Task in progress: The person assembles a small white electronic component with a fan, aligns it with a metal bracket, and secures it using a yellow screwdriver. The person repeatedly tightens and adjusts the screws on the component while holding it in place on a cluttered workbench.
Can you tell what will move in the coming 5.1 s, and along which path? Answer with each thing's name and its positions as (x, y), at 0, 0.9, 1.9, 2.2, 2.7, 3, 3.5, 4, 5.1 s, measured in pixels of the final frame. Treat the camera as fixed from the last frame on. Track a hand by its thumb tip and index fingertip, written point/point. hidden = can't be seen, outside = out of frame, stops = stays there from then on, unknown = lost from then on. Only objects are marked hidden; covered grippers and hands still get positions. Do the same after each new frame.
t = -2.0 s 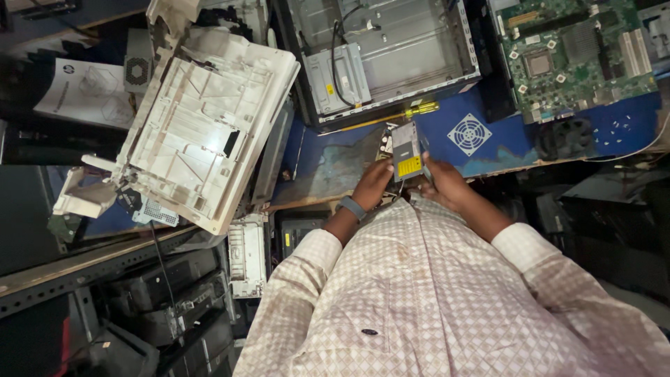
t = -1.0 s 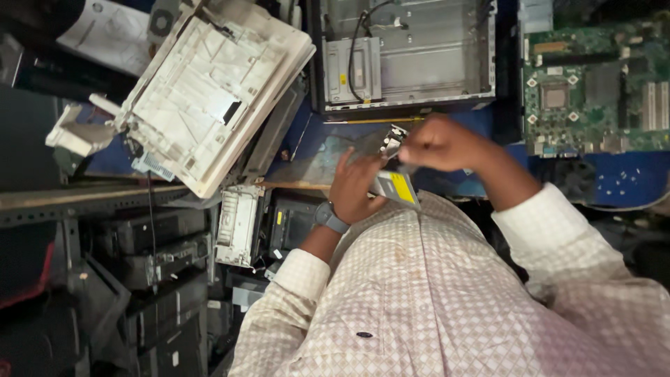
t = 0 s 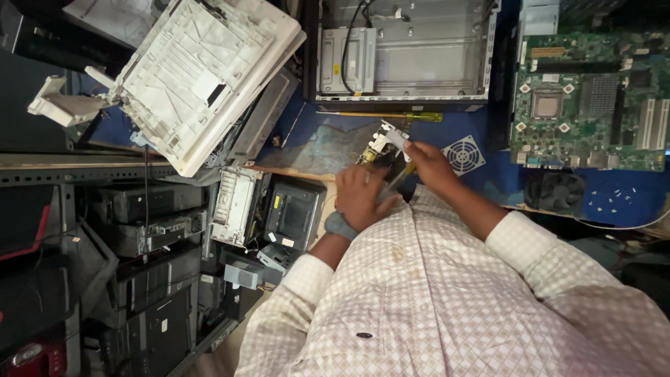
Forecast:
grey metal power supply cover with yellow label: (400, 162) (433, 167) (398, 169) (369, 165) (350, 155) (358, 156) (355, 133) (336, 142) (451, 135)
small black cooling fan: (383, 162) (351, 145) (351, 137) (349, 137) (349, 137) (349, 137) (349, 137) (349, 137) (371, 155)
open power supply base with circuit board: (380, 150) (367, 143) (337, 119) (334, 117) (333, 115) (333, 115) (333, 115) (333, 115) (385, 130)
left hand: (391, 199)/(383, 173) (361, 152)/(357, 143) (363, 175)/(366, 158) (334, 166)/(343, 152) (340, 165)/(329, 139) (338, 155)/(338, 143) (339, 117)/(347, 97) (323, 124)/(328, 105) (380, 175)/(363, 140)
right hand: (408, 144)/(400, 156) (471, 136)/(466, 155) (447, 143)/(442, 148) (409, 127)/(407, 144) (373, 113)/(385, 128) (395, 125)/(395, 137) (377, 173)/(371, 171) (363, 178)/(358, 178) (477, 173)/(469, 169)

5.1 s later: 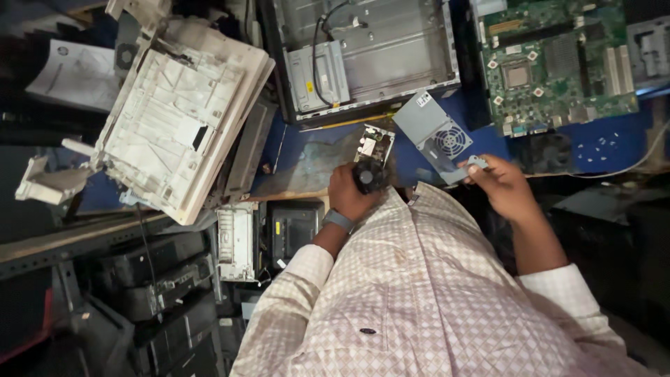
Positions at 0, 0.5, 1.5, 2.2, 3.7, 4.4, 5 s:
grey metal power supply cover with yellow label: (437, 137) (415, 125) (396, 146) (388, 176) (375, 174) (359, 166) (368, 158)
left hand: (380, 189)/(355, 161) (382, 187)/(350, 164) (379, 193)/(341, 168) (380, 207)/(361, 171) (364, 201)/(354, 177) (338, 180)/(353, 164) (357, 165)/(350, 146)
right hand: (470, 167)/(462, 165) (457, 158)/(447, 157) (451, 148)/(445, 157) (391, 126)/(382, 140) (394, 167)/(392, 170) (400, 179)/(394, 183) (375, 196)/(372, 195)

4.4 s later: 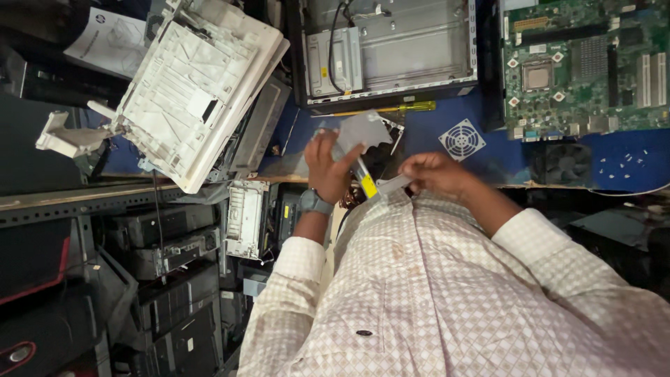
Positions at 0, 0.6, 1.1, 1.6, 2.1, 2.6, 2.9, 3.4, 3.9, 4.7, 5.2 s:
grey metal power supply cover with yellow label: (367, 150) (379, 144) (389, 131) (387, 131) (383, 134) stops
small black cooling fan: (381, 163) (381, 163) (381, 163) (389, 144) (392, 148) (397, 152) (397, 151) (392, 148) (393, 146) (384, 145) (385, 146)
left hand: (344, 161)/(360, 145) (366, 149)/(362, 130) (377, 132)/(375, 130) (377, 132)/(374, 123) (371, 134)/(374, 127) (367, 136)/(371, 123) (367, 137)/(371, 124) (361, 142)/(368, 126) (366, 145)/(368, 127) stops
right hand: (407, 168)/(402, 171) (381, 182)/(378, 182) (387, 177)/(387, 163) (400, 177)/(401, 171) (401, 177)/(402, 173) (402, 174)/(405, 172) (386, 161)/(396, 171) (388, 157)/(391, 166) (389, 156)/(393, 158) (387, 158)/(391, 160) (389, 162)/(392, 160)

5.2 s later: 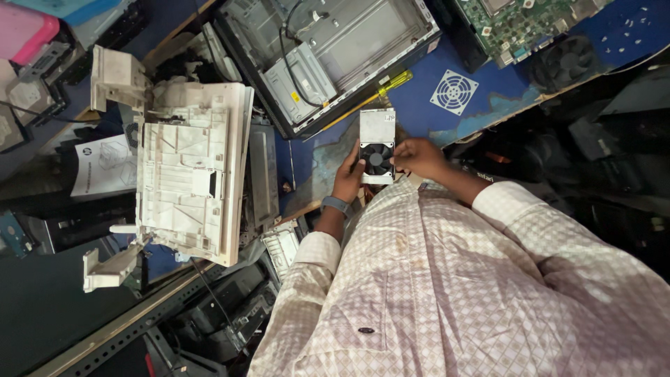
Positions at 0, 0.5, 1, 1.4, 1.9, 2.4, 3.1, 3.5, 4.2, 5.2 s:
left hand: (364, 161)/(358, 140) (364, 163)/(359, 141) (363, 166)/(356, 144) (372, 172)/(357, 144) (382, 177)/(355, 143) (382, 186)/(351, 150) (380, 187)/(361, 157) (373, 184)/(358, 158) (374, 184)/(359, 160) (378, 187)/(364, 157)
right hand: (392, 161)/(395, 157) (395, 132)/(398, 131) (390, 124)/(394, 125) (392, 129)/(395, 129) (390, 169)/(395, 168) (389, 163)/(395, 162) (389, 161)/(394, 158) (390, 164)/(395, 150) (391, 168)/(394, 158) (393, 161)/(396, 154)

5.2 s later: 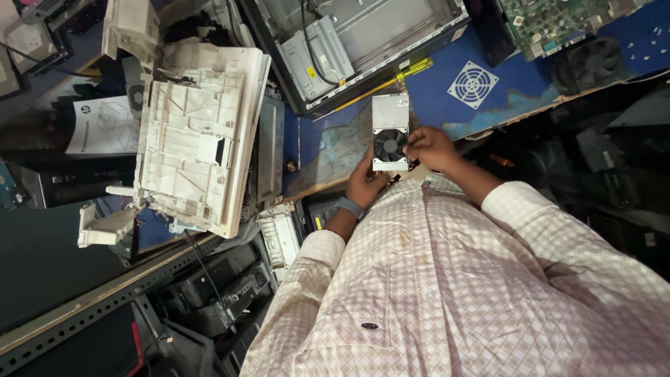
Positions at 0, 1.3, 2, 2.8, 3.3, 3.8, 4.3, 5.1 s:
left hand: (389, 175)/(377, 143) (381, 170)/(384, 164) (375, 166)/(379, 162) (371, 161)/(371, 163) (373, 160)/(374, 156) (378, 158)/(374, 161) (400, 171)/(390, 122) (403, 174)/(401, 122)
right hand: (406, 150)/(409, 144) (406, 166)/(411, 169) (407, 167)/(413, 169) (404, 174)/(413, 166) (406, 170)/(414, 165) (405, 168)/(410, 165) (406, 171)/(413, 168) (416, 125)/(413, 89)

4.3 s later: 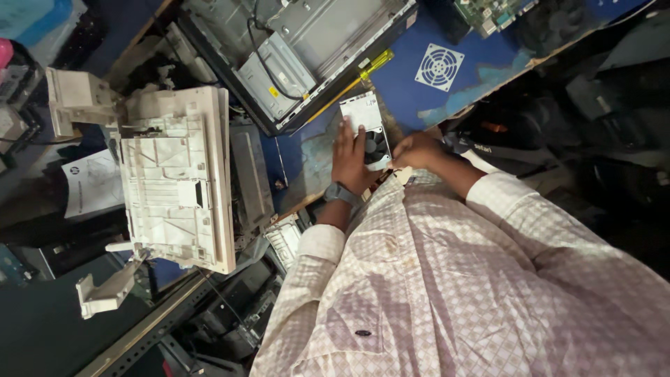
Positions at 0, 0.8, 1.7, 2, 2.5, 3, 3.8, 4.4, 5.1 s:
left hand: (383, 170)/(362, 124) (387, 171)/(374, 122) (394, 171)/(377, 126) (390, 172)/(376, 124) (394, 174)/(376, 125) (387, 174)/(376, 127) (388, 163)/(376, 126) stops
right hand: (391, 167)/(398, 162) (390, 121)/(379, 85) (384, 119)/(370, 95) (381, 119)/(368, 93) (381, 119)/(369, 93) (381, 120)/(369, 93) (388, 129)/(369, 91) (382, 131)/(367, 87) (380, 114)/(371, 91)

